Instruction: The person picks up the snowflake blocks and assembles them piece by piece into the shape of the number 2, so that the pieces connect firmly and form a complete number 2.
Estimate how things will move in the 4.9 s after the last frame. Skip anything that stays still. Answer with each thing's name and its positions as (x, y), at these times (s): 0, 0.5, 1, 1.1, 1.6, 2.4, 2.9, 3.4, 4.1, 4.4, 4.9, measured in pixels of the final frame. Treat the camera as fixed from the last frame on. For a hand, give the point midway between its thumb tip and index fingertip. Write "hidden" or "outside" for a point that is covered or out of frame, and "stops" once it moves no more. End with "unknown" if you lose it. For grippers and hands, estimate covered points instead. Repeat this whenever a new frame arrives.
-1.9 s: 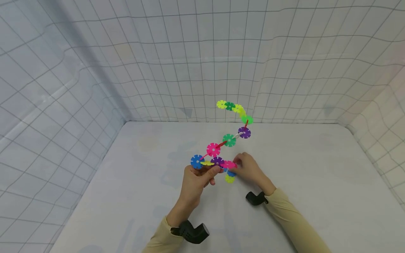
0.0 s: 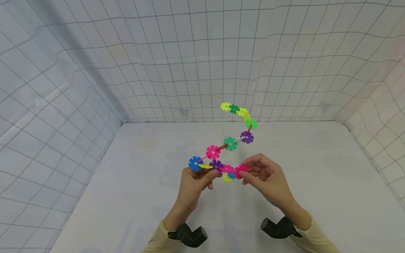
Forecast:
multicolored snowflake block chain: (223, 147) (224, 149) (224, 150) (224, 151) (228, 154) (228, 151) (219, 147) (217, 146) (216, 145) stops
pink snowflake block: (241, 171) (241, 171) (242, 172) (242, 172) (244, 174) (242, 171) (235, 166) (232, 165) (231, 163) stops
blue snowflake block: (232, 175) (232, 175) (232, 175) (232, 175) (232, 175) (232, 175) (232, 175) (232, 175) (234, 174) (237, 174) (239, 169)
left hand: (212, 170) (213, 170) (214, 172) (215, 172) (218, 175) (218, 172) (210, 168) (207, 167) (205, 166) stops
right hand: (236, 170) (235, 171) (236, 173) (236, 173) (238, 177) (237, 172) (233, 162) (225, 174) (229, 175) (229, 172) (234, 166)

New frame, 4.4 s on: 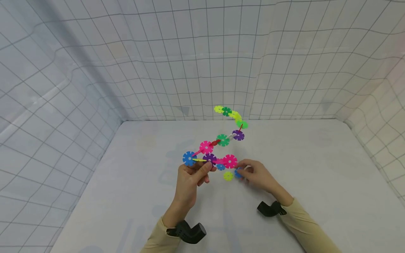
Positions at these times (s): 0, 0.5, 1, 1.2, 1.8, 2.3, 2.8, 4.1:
multicolored snowflake block chain: (215, 143) (215, 143) (216, 144) (217, 145) (219, 147) (219, 147) (220, 148) (222, 150)
pink snowflake block: (230, 161) (229, 162) (229, 162) (230, 164) (231, 166) (232, 166) (234, 169) (234, 170)
blue snowflake block: (239, 173) (242, 169) (245, 169) (246, 167) (245, 167) (245, 168) (245, 170) (245, 171)
right hand: (230, 170) (235, 164) (240, 166) (242, 166) (240, 170) (239, 170) (240, 174) (240, 176)

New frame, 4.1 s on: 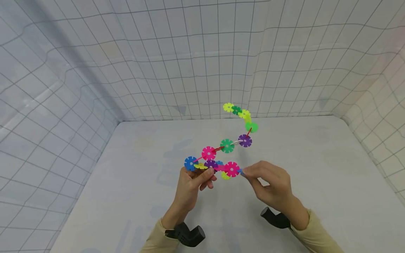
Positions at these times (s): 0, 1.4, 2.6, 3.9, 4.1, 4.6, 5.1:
multicolored snowflake block chain: (219, 149) (213, 144) (213, 145) (224, 150) (218, 153) (215, 154) (210, 149)
blue snowflake block: (242, 171) (243, 163) (240, 178) stops
left hand: (207, 169) (203, 167) (202, 166) (220, 173) (224, 175) (221, 172) (216, 169)
right hand: (237, 176) (240, 165) (233, 176) (234, 168) (230, 171) (227, 173) (233, 177)

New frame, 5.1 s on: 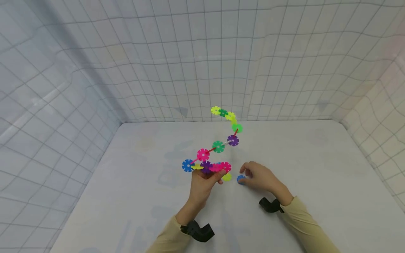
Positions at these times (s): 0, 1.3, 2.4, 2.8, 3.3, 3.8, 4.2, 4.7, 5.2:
multicolored snowflake block chain: (211, 150) (211, 149) (217, 155) (218, 156) (218, 158) (215, 157) (211, 154) (204, 149) (199, 147)
pink snowflake block: (226, 167) (224, 167) (229, 173) (229, 174) (229, 175) (229, 172) (224, 168) (217, 164) (212, 161)
blue snowflake block: (240, 179) (237, 168) (239, 175) (239, 177) (239, 177) (238, 173) (233, 168) (227, 164) (222, 160)
left hand: (217, 170) (215, 169) (219, 170) (219, 170) (219, 171) (220, 171) (218, 170) (212, 167) (207, 165)
right hand: (233, 178) (230, 165) (233, 174) (231, 173) (231, 173) (230, 170) (230, 161) (219, 177) (224, 180)

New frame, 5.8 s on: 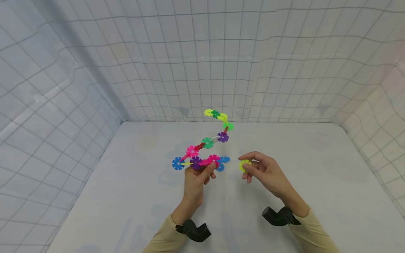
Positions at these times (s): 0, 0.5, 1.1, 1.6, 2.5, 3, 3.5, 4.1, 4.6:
multicolored snowflake block chain: (201, 146) (206, 149) (209, 152) (210, 152) (210, 152) (209, 151) (209, 153) (209, 152) (207, 150)
pink snowflake block: (214, 160) (219, 164) stops
blue snowflake block: (224, 160) (230, 164) (232, 168) stops
left hand: (208, 164) (213, 167) (216, 170) (216, 170) (216, 171) (215, 170) stops
right hand: (235, 164) (239, 163) (237, 165) (234, 168) (232, 172) (233, 173) (233, 173) (233, 172) (233, 166)

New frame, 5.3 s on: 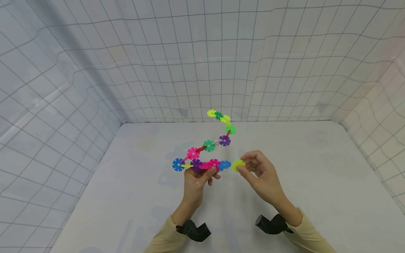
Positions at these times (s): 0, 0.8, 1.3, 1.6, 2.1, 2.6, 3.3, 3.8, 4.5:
multicolored snowflake block chain: (202, 149) (205, 150) (206, 151) (207, 151) (205, 151) (203, 148) (196, 146) (194, 146) (192, 145)
pink snowflake block: (214, 164) (217, 166) (218, 168) (218, 167) (217, 167) (214, 164) (208, 159) (206, 159) (204, 157)
blue snowflake block: (225, 164) (228, 168) (228, 169) (227, 169) (226, 169) (224, 165) (216, 160) (215, 158) (213, 157)
yellow snowflake block: (238, 166) (239, 167) (238, 168) (236, 168) (235, 168) (232, 165) (226, 159) (224, 158) (222, 156)
blue snowflake block: (221, 168) (221, 168) (221, 168) (221, 168) (221, 168) (221, 168) (221, 168) (222, 168) (231, 166)
left hand: (209, 167) (212, 170) (212, 170) (211, 169) (212, 170) (208, 167) (202, 163) (201, 162) (199, 160)
right hand: (232, 164) (233, 167) (233, 170) (231, 170) (229, 170) (228, 163) (214, 167) (217, 168) (225, 163)

